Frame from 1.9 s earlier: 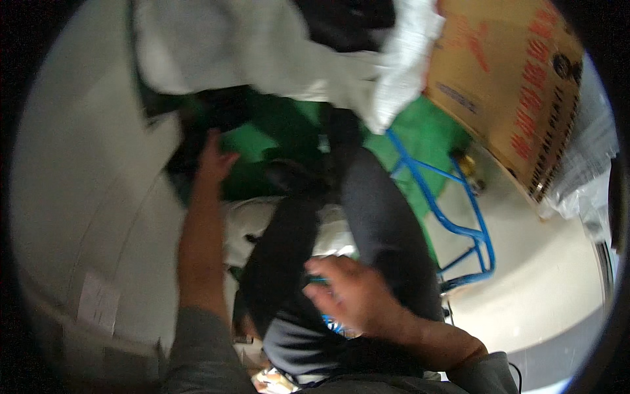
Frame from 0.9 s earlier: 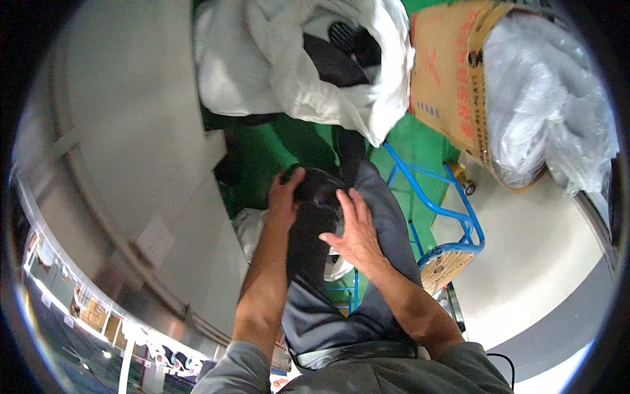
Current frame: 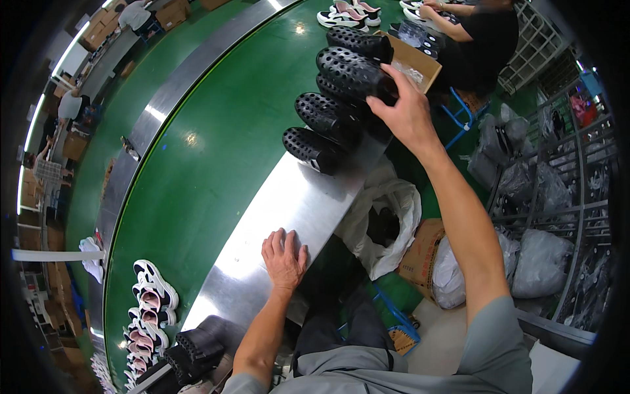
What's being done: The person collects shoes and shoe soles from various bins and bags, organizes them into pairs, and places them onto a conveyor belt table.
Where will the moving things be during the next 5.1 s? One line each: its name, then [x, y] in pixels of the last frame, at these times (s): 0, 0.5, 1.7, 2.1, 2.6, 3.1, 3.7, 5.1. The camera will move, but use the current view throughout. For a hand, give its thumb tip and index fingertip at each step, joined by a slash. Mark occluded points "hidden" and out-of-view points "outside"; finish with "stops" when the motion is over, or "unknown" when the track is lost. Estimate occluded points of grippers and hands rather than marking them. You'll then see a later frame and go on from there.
stack of black perforated shoe inserts: [354, 75] [338, 87] hidden hidden hidden [321, 89] [321, 89] hidden
stack of black perforated shoe inserts: [323, 229] [323, 229] [323, 229] [320, 233] [332, 252] [377, 270] [348, 78] hidden
left hand: [303, 248]/[292, 233] [303, 251]/[292, 237] [307, 236]/[301, 238] [310, 229]/[302, 229] [314, 254]/[311, 253] [350, 271]/[347, 265] [281, 186]/[267, 175] [381, 320]/[388, 307]
right hand: [374, 98]/[384, 66] [352, 103]/[358, 79] [334, 285]/[331, 285] [341, 288]/[337, 290] [345, 284]/[351, 277] [366, 305]/[379, 281] [367, 112]/[386, 76] [345, 362]/[339, 369]

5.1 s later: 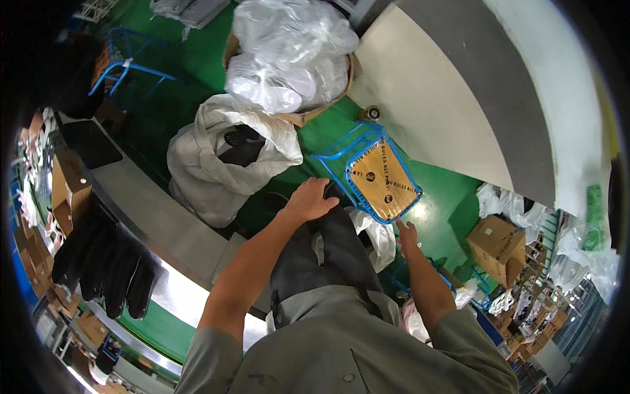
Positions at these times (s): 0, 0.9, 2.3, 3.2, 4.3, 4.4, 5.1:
blue stool with cardboard seat: [378, 179] [381, 139] [368, 133] stops
left hand: [336, 200]/[326, 180] [349, 124]/[348, 117] [424, 212]/[420, 202] [478, 220]/[475, 219] [488, 248]/[486, 247] [490, 245]/[489, 244] [517, 223]/[516, 222]
right hand: [397, 220]/[407, 223] [408, 168]/[403, 164] [445, 255]/[439, 257] [528, 249]/[533, 246] [544, 189]/[549, 182] stops

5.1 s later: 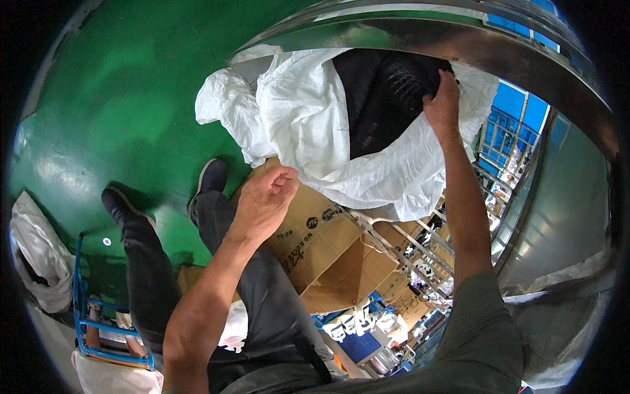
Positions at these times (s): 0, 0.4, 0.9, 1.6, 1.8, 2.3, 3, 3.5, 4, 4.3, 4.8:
stack of black perforated shoe inserts: [411, 81] [399, 91] [374, 114] [327, 165] [216, 244] hidden hidden hidden hidden hidden hidden
left hand: [294, 184]/[292, 178] [333, 142]/[311, 129] [370, 116]/[329, 101] [268, 140]/[284, 119] [134, 231]/[169, 187] unknown
right hand: [426, 91]/[442, 67] [420, 111]/[435, 84] [386, 144]/[401, 108] [354, 208]/[385, 173] [250, 313]/[266, 255] unknown

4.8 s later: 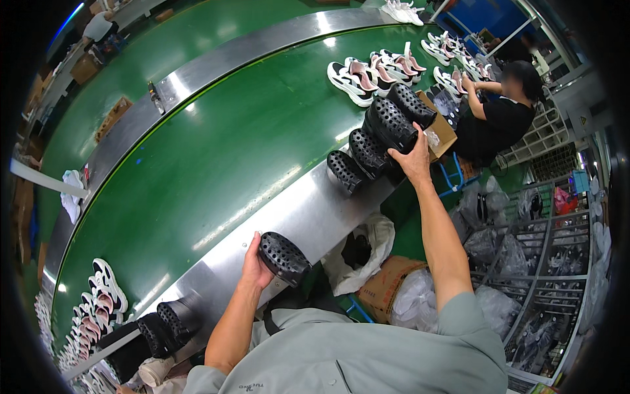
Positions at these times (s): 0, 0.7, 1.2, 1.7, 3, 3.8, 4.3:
stack of black perforated shoe inserts: [392, 123] [393, 126] [391, 120] [378, 123] stops
small stack of black perforated shoe inserts: [283, 258] [287, 249] [280, 232] [293, 233] [303, 307] [304, 247] hidden
left hand: [255, 231]/[275, 237] [260, 221]/[273, 225] [254, 209]/[261, 212] [262, 210]/[271, 214] [311, 294]/[295, 283] [286, 322]/[281, 313] [293, 333]/[290, 330]
right hand: [391, 149]/[415, 122] [397, 151]/[417, 126] [393, 145]/[415, 124] [367, 223]/[389, 185] [315, 299]/[307, 294] [311, 272]/[314, 277] [352, 323]/[355, 320]

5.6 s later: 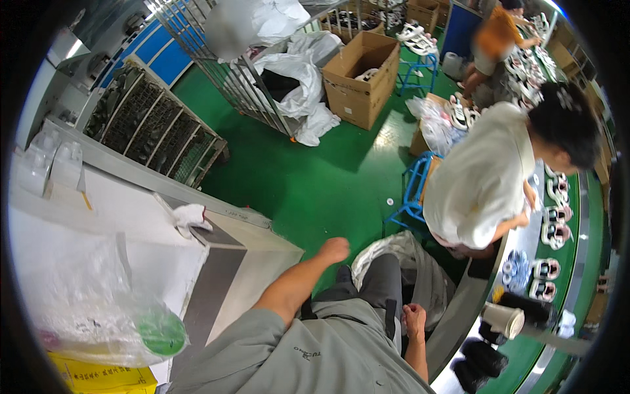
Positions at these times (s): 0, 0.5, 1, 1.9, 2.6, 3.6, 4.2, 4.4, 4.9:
left hand: [348, 252]/[344, 253] [290, 216]/[286, 218] [322, 173]/[321, 178] [298, 98]/[292, 96] [271, 98]/[263, 96] [276, 105]/[270, 108] [264, 104]/[261, 106] [263, 100]/[260, 101] [259, 102]/[255, 107]
right hand: [406, 307]/[408, 308] [392, 213]/[396, 219] [367, 134]/[370, 133] [275, 84]/[269, 83] [247, 83]/[246, 81] [261, 75]/[253, 74] [248, 87]/[243, 87] stops

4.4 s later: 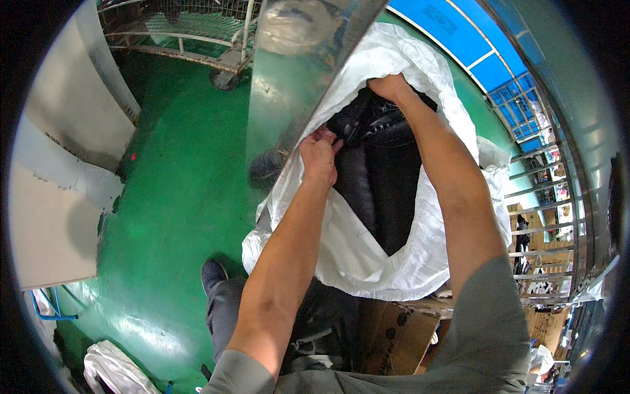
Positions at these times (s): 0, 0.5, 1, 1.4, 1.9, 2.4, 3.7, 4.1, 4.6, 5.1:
stack of black perforated shoe inserts: [350, 114] [358, 120] [359, 117] [359, 114] [404, 126] [331, 336] hidden hidden hidden hidden
left hand: [333, 130]/[330, 121] [329, 121]/[318, 114] [331, 125]/[324, 117] [330, 117]/[329, 113] [384, 137]/[372, 127] [271, 368]/[267, 308] unknown
right hand: [369, 80]/[364, 66] [363, 89]/[361, 76] [368, 72]/[362, 60] [359, 90]/[366, 79] [409, 97]/[414, 90] [368, 292]/[367, 265] unknown

